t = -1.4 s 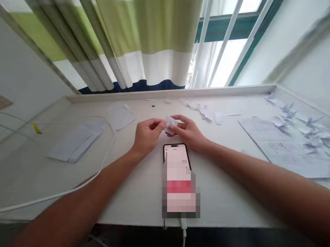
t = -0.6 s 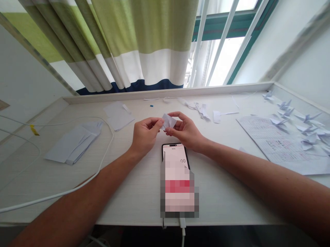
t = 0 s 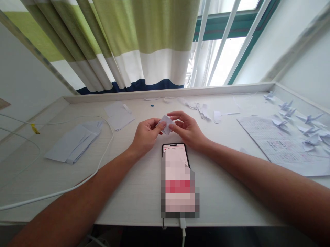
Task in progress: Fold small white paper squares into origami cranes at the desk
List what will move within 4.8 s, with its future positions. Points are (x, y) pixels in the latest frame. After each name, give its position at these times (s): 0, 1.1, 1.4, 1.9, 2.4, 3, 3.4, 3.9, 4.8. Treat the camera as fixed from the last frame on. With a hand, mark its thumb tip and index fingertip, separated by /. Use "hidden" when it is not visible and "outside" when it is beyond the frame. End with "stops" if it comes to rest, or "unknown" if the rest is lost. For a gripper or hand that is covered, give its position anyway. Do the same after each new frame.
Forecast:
left hand: (169, 121)/(168, 124) (173, 127)/(169, 131) (174, 128)/(172, 132) (176, 129)/(172, 134) (173, 124)/(171, 130) (175, 126)/(173, 131) (175, 124)/(173, 131) (173, 128)/(171, 133) (177, 129)/(174, 136)
right hand: (167, 126)/(167, 116) (169, 120)/(170, 118) stops

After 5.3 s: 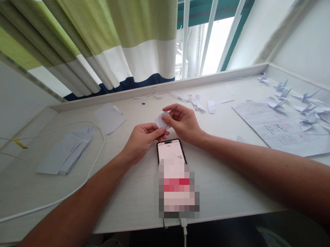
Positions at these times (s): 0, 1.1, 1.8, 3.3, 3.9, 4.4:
left hand: (168, 127)/(166, 132) (169, 126)/(169, 134) (163, 124)/(163, 131) (162, 121)/(163, 127) (162, 122)/(164, 125) (164, 124)/(165, 128)
right hand: (161, 115)/(163, 111) (162, 111)/(166, 108) (164, 113)/(162, 115) (161, 119)/(158, 119) (162, 115)/(163, 109) (160, 116)/(162, 112)

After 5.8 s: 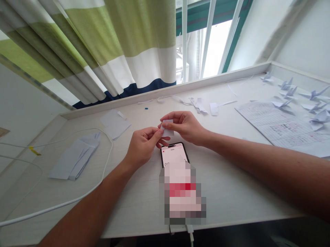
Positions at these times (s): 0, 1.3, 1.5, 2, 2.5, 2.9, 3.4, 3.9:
small folded white origami paper: (167, 128) (164, 125) (158, 122) (159, 123) (159, 125) (157, 127) stops
left hand: (167, 128)/(168, 134) (164, 126)/(164, 131) (156, 122)/(158, 126) (159, 123)/(161, 126) (159, 123)/(158, 121) (159, 122)/(157, 127) (159, 122)/(155, 127) (158, 123)/(154, 130)
right hand: (161, 125)/(161, 121) (167, 115)/(161, 113) (166, 121)/(159, 119) (162, 129)/(159, 130) (161, 132)/(159, 135) (160, 131)/(157, 132) (160, 130)/(160, 132) (158, 130)/(160, 131)

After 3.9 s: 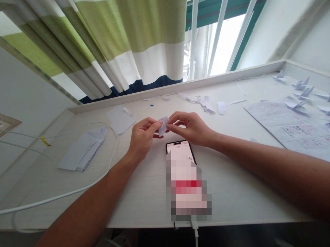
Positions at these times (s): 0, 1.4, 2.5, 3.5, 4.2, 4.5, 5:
small folded white origami paper: (163, 126) (167, 123) (170, 123) (171, 120) (166, 120) stops
left hand: (165, 120)/(161, 127) (175, 125)/(170, 126) (176, 131)/(170, 134) (175, 127)/(173, 131) (172, 124)/(171, 131) (172, 125)/(170, 131) (170, 122)/(171, 126)
right hand: (165, 126)/(166, 127) (166, 123)/(170, 117) (168, 121)/(174, 113) (168, 120)/(175, 113) (167, 121)/(172, 129) (168, 120)/(171, 129) (174, 124)/(170, 124)

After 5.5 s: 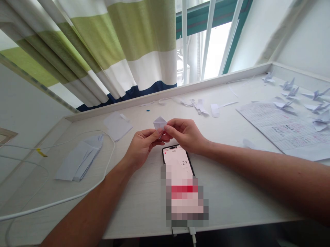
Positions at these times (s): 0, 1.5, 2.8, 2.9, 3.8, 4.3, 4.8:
small folded white origami paper: (160, 124) (163, 132) (163, 133) stops
right hand: (162, 126)/(164, 133) (163, 133)/(166, 136) (163, 129)/(164, 129) (162, 130)/(164, 129) (161, 130)/(162, 129) (162, 131)/(166, 127) (161, 131)/(165, 126)

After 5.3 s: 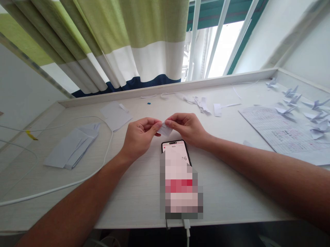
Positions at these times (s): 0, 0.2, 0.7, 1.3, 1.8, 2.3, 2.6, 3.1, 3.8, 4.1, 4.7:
left hand: (165, 122)/(162, 124) (166, 122)/(162, 124) (166, 123)/(163, 122) (165, 123)/(162, 122) (158, 114)/(162, 122) (166, 123)/(164, 126) (163, 119)/(165, 127) (167, 125)/(165, 125) (168, 124)/(165, 129) (166, 124)/(163, 128) (163, 120)/(162, 125)

